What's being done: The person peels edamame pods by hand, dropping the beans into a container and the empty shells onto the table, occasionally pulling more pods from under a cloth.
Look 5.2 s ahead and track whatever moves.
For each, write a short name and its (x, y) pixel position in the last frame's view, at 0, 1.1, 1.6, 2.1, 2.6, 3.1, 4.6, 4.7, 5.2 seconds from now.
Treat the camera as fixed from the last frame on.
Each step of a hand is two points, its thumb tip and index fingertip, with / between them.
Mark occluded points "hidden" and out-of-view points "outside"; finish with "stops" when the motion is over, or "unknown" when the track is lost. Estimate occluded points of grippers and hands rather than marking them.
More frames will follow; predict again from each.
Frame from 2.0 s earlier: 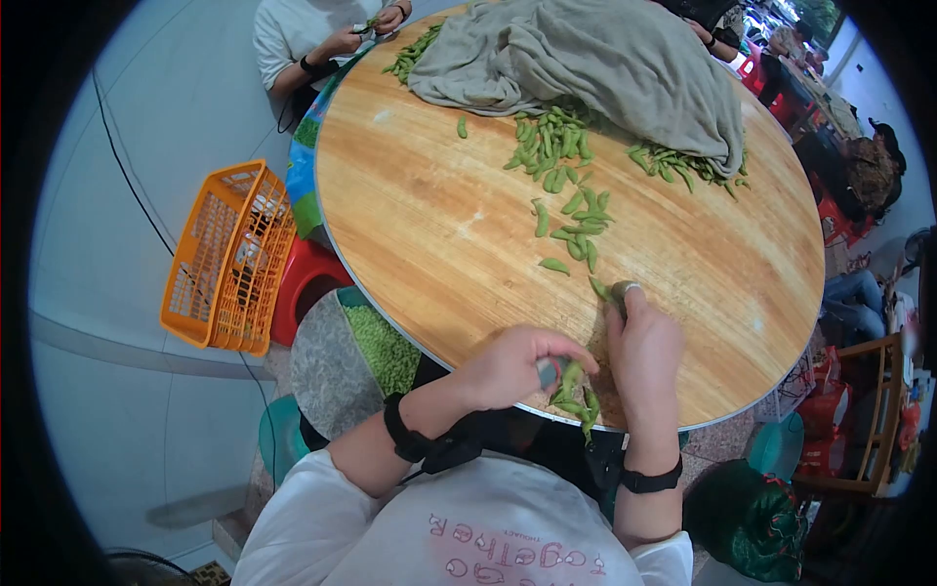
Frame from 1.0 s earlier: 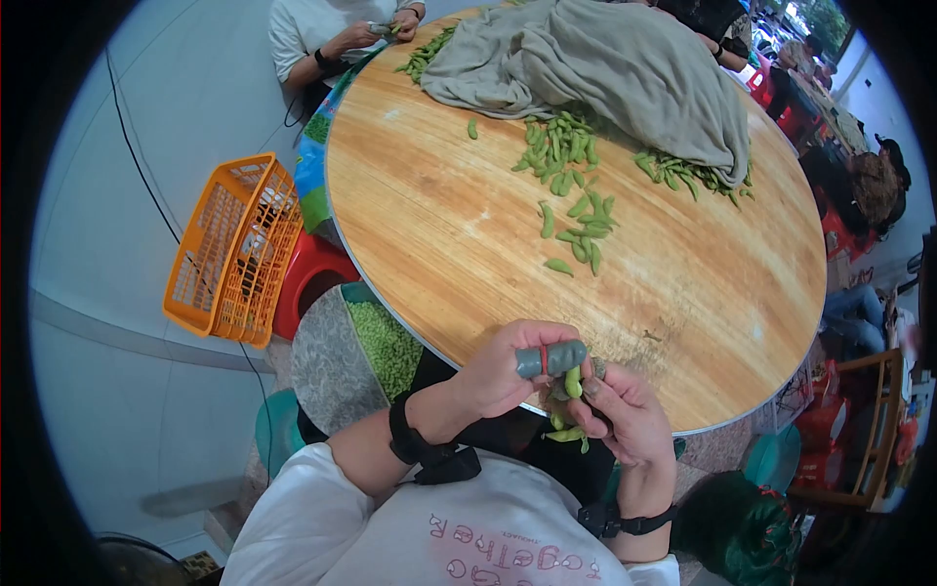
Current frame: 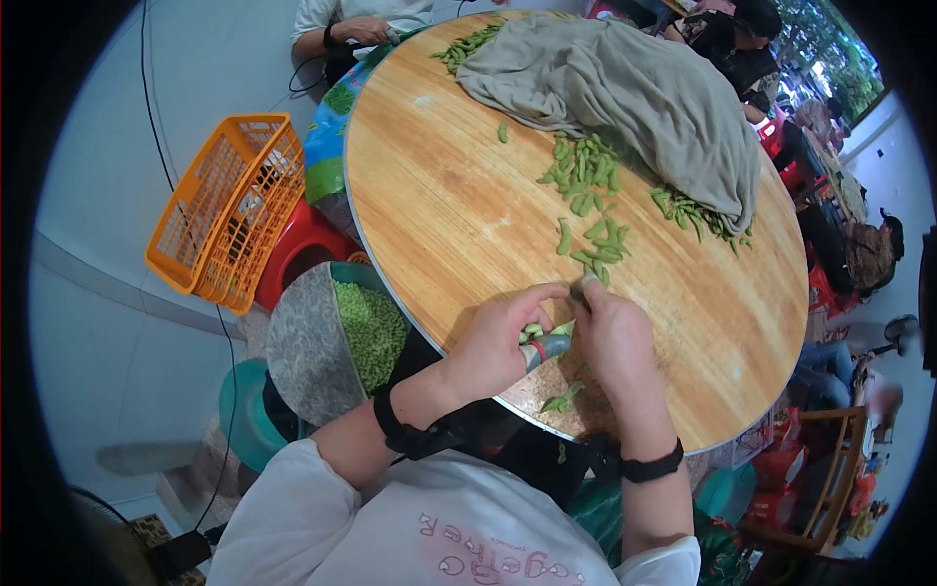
small dark-handled peeling blade: (578, 294) (606, 353) (596, 402) (598, 409) (613, 379) (607, 308) (609, 366) (606, 318) (643, 301)
green edamame pod: hidden (591, 343) (587, 367) (581, 397) (605, 345) hidden hidden hidden hidden
green edamame pod: (602, 272) (602, 272) (602, 272) (602, 272) (602, 272) (588, 302) (585, 336) (578, 322) hidden
handful of shelled green beans: (530, 333) hidden (545, 347) (556, 358) (562, 339) (538, 344) (552, 327) (538, 315) (556, 366)
left hand: (556, 345)/(564, 289) (574, 338)/(580, 329) (579, 356)/(584, 348) (581, 382)/(585, 369) (589, 356)/(593, 339) (563, 355)/(589, 331) (572, 348)/(585, 325) (561, 338)/(579, 314) (577, 381)/(606, 353)
right hand: (579, 307)/(587, 293) (591, 353)/(600, 346) (602, 375)/(582, 399) (595, 381)/(586, 400) (614, 347)/(603, 365) (596, 315)/(615, 315) (607, 338)/(596, 360) (605, 303)/(601, 321) (631, 307)/(644, 308)

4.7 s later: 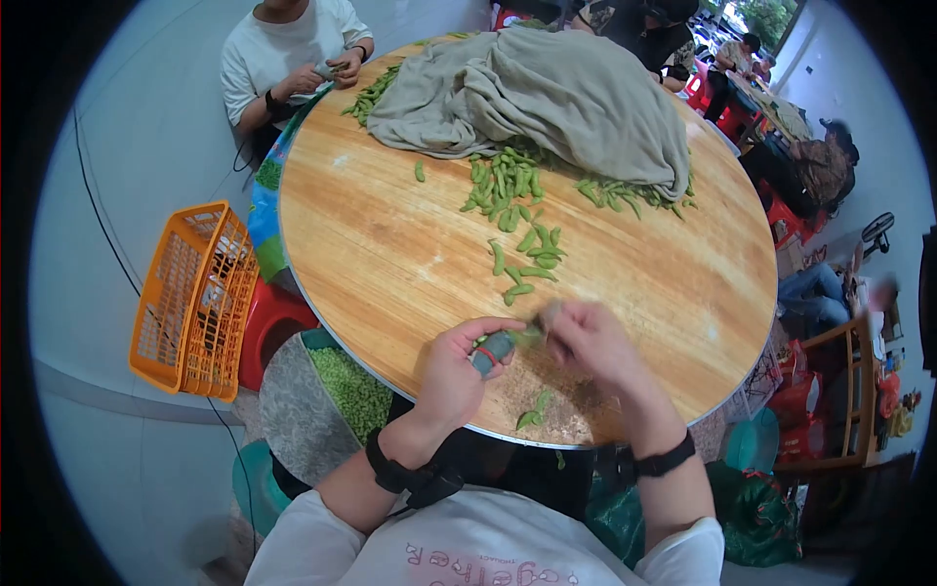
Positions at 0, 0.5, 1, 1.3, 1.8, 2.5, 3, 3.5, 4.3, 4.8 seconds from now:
small dark-handled peeling blade: (549, 325) (587, 296) (560, 386) (551, 405) (574, 418) (599, 388) (615, 368) (581, 375) (566, 373) (575, 390)
green edamame pod: hidden (571, 286) (546, 341) (527, 382) (556, 395) (581, 378) (598, 367) (577, 383) (538, 412) (547, 415)
handful of shelled green beans: (480, 341) (510, 384) (498, 365) (495, 367) hidden hidden (588, 364) (525, 377) (503, 392) (480, 346)
left hand: (508, 357)/(519, 329) (536, 393)/(555, 359) (529, 370)/(527, 357) (527, 366)/(517, 367) (558, 374)/(542, 383) (610, 377)/(588, 386) (597, 378)/(599, 360) (547, 389)/(556, 326) (529, 402)/(534, 395) (500, 368)/(507, 350)
right hand: (543, 312)/(547, 329) (576, 306)/(591, 303) (559, 371)/(554, 391) (548, 386)/(543, 418) (570, 395)/(562, 422) (607, 394)/(598, 415) (617, 369)/(609, 375) (558, 374)/(554, 376) (558, 379)/(551, 382) (579, 368)/(575, 371)

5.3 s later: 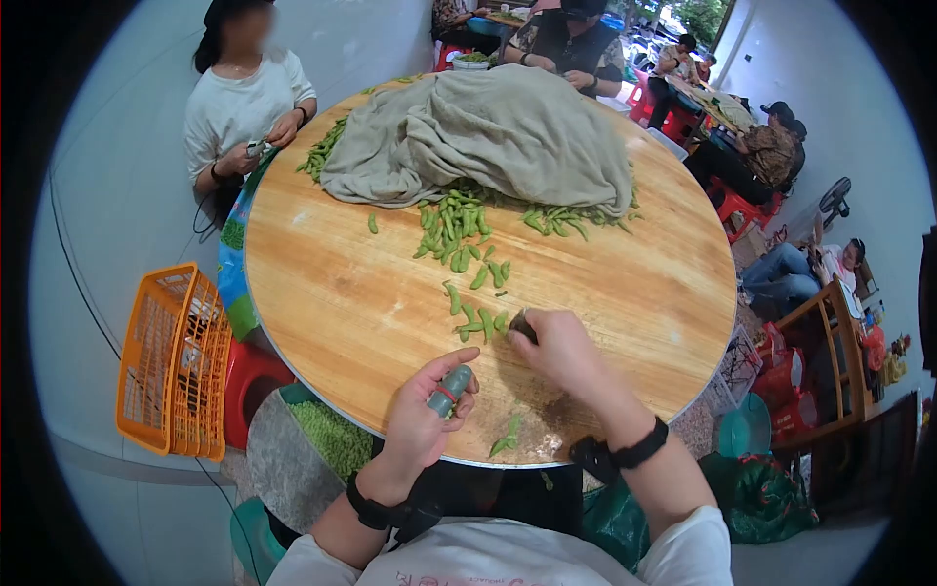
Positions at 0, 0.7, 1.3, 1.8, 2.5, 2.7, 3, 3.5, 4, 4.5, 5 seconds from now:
small dark-handled peeling blade: (524, 330) (518, 430) (516, 428) (514, 311) (513, 415) (518, 428) (520, 433) (494, 375) (516, 357) (518, 429) (519, 434)
green edamame pod: (502, 321) (488, 412) (491, 417) hidden hidden hidden hidden hidden hidden hidden hidden
green edamame pod: hidden (504, 321) (504, 321) (499, 354) (491, 406) (488, 404) (499, 419) (471, 376) hidden hidden hidden
green edamame pod: hidden (485, 322) (485, 322) (485, 322) (485, 322) (485, 322) (485, 322) (485, 322) (490, 353) (495, 402) (499, 413)
handful of shelled green beans: (448, 389) (453, 400) (470, 411) (462, 407) (452, 400) (449, 399) (457, 415) (435, 389) (456, 411) (449, 403) (464, 406)
left hand: (467, 390)/(478, 361) (480, 403)/(480, 390) (501, 434)/(498, 413) (491, 435)/(509, 415) (482, 402)/(482, 387) (477, 398)/(478, 388) (487, 414)/(489, 405) (462, 390)/(462, 374) (483, 414)/(496, 392) (479, 404)/(484, 388) (488, 415)/(494, 408)
right hand: (514, 336)/(530, 336) (510, 412)/(512, 440) (505, 421)/(502, 435) (503, 315)/(522, 311) (499, 402)/(500, 419) (506, 408)/(507, 433) (507, 411)/(505, 428) (487, 369)/(492, 386) (509, 363)/(518, 360) (506, 408)/(511, 434) (505, 413)/(503, 424)

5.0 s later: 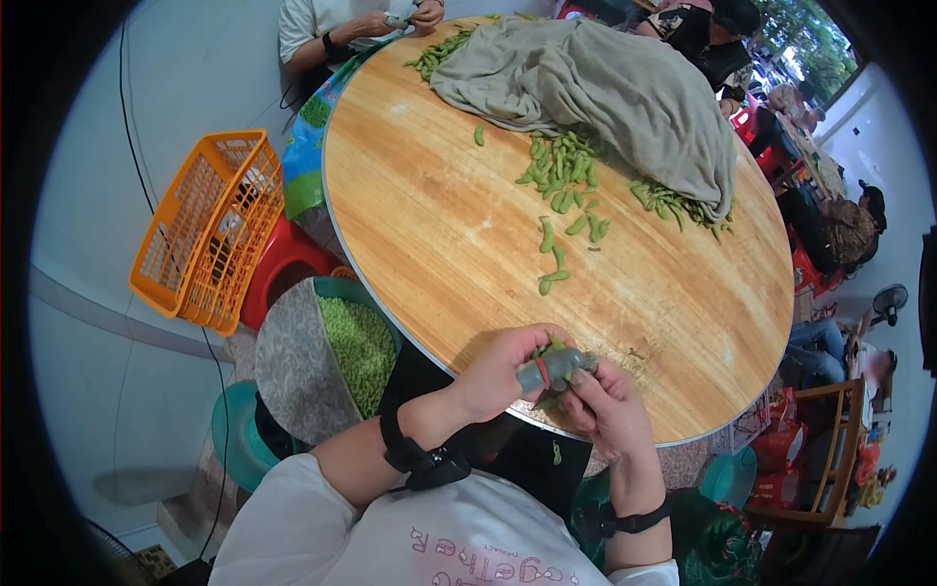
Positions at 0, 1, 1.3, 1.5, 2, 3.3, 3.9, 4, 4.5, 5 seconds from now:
small dark-handled peeling blade: (583, 398) (574, 364) (572, 355) (602, 294) (592, 277) (578, 405) (580, 410) (575, 438) (586, 404) (676, 265)
green edamame pod: (555, 275) (555, 275) (555, 275) (555, 275) hidden (571, 363) (589, 424) (582, 456) hidden hidden
handful of shelled green beans: (542, 350) (431, 295) (399, 279) (323, 298) hidden hidden hidden hidden hidden hidden
left hand: (565, 368)/(572, 362) (554, 363)/(589, 324) (425, 276)/(427, 248) (322, 277)/(322, 259) (320, 268)/(323, 240) (570, 384)/(563, 370) (405, 332)/(418, 305) (336, 311)/(343, 294) (357, 358)/(362, 352) (329, 328)/(330, 325)
right hand: (577, 372)/(569, 383) (589, 330)/(584, 341) (567, 338)/(578, 338) (581, 294)/(584, 279) (584, 276)/(595, 272) (575, 374)/(562, 378) (559, 417)/(564, 416) (551, 456)/(564, 450) (571, 409)/(582, 410) (665, 268)/(665, 265)

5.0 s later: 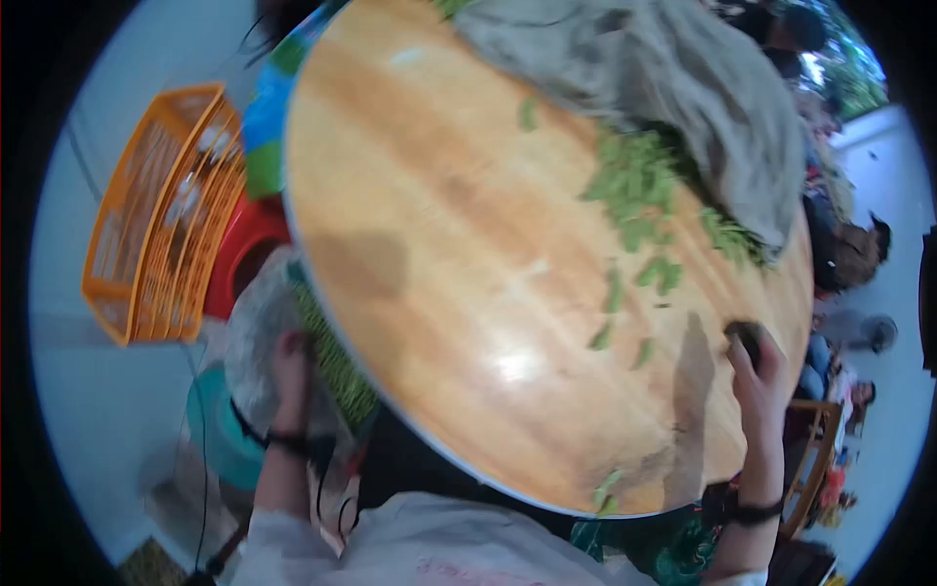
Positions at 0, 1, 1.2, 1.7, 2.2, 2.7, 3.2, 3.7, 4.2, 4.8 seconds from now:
grey-green cloth: (674, 73) (666, 69) (680, 71) (698, 90) stops
small dark-handled peeling blade: (747, 343) (782, 136) (772, 160) (731, 294) (737, 404) (729, 457) (672, 518) (662, 531) (664, 498) (668, 509)
bunch of green edamame pods: hidden (722, 189) (722, 189) (694, 312) (709, 353) (700, 355) stops
green edamame pod: hidden hidden hidden hidden hidden (720, 443) (673, 476) (667, 497) (659, 478) (659, 491)
left hand: (306, 338)/(307, 333) (587, 485)/(608, 464) (573, 474)/(595, 456) (594, 492)/(631, 473) (582, 546)/(612, 545) (619, 541)/(633, 529) (669, 474)/(668, 467) (673, 524)/(669, 501) (660, 503)/(677, 473) (653, 495)/(661, 478)
right hand: (736, 344)/(734, 335) (773, 132)/(786, 122) (764, 158)/(770, 144) (723, 294)/(723, 276) (728, 400)/(736, 394) (727, 447)/(716, 457) (684, 497)/(668, 510) (667, 505)/(656, 521) (653, 495)/(647, 505) (652, 508)/(649, 515)

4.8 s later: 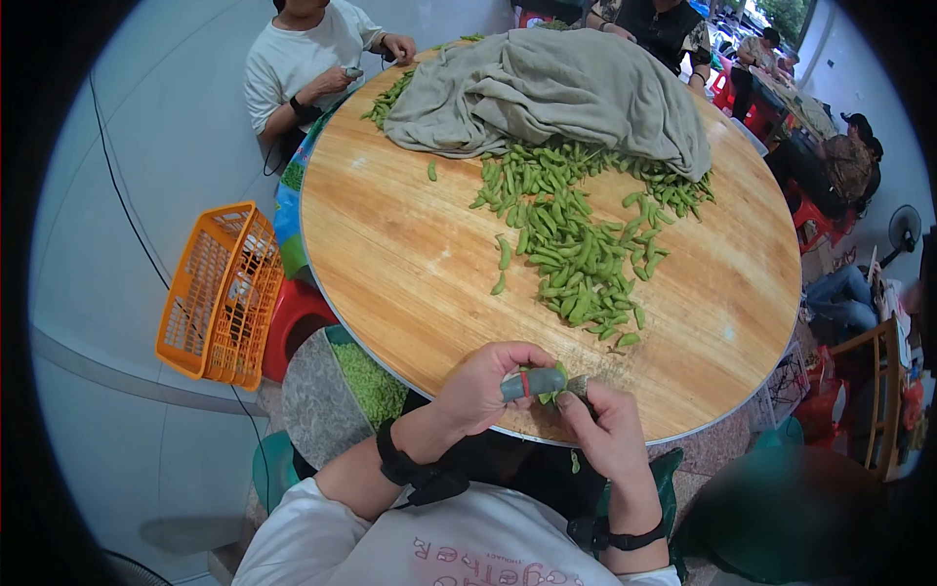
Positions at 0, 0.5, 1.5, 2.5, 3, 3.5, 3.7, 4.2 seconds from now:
small dark-handled peeling blade: (586, 404) (578, 444) (578, 403) (625, 364) (592, 397) (575, 413) (581, 426) (635, 338)
green edamame pod: (556, 379) (557, 414) (554, 381) hidden hidden hidden hidden hidden
green edamame pod: (627, 340) (627, 340) (627, 340) (608, 348) (575, 388) (561, 389) (560, 403) hidden
left hand: (540, 377)/(553, 366) (544, 389)/(559, 391) (538, 381)/(549, 367) (555, 433)/(577, 417) (562, 377)/(571, 362) (557, 382)/(556, 372) (554, 398)/(558, 384) (551, 371)/(560, 354)
right hand: (560, 401)/(569, 414) (564, 413)/(566, 436) (554, 391)/(560, 397) (618, 365)/(627, 360) (580, 391)/(573, 408) (571, 392)/(566, 413) (573, 395)/(569, 411) (613, 332)/(614, 341)

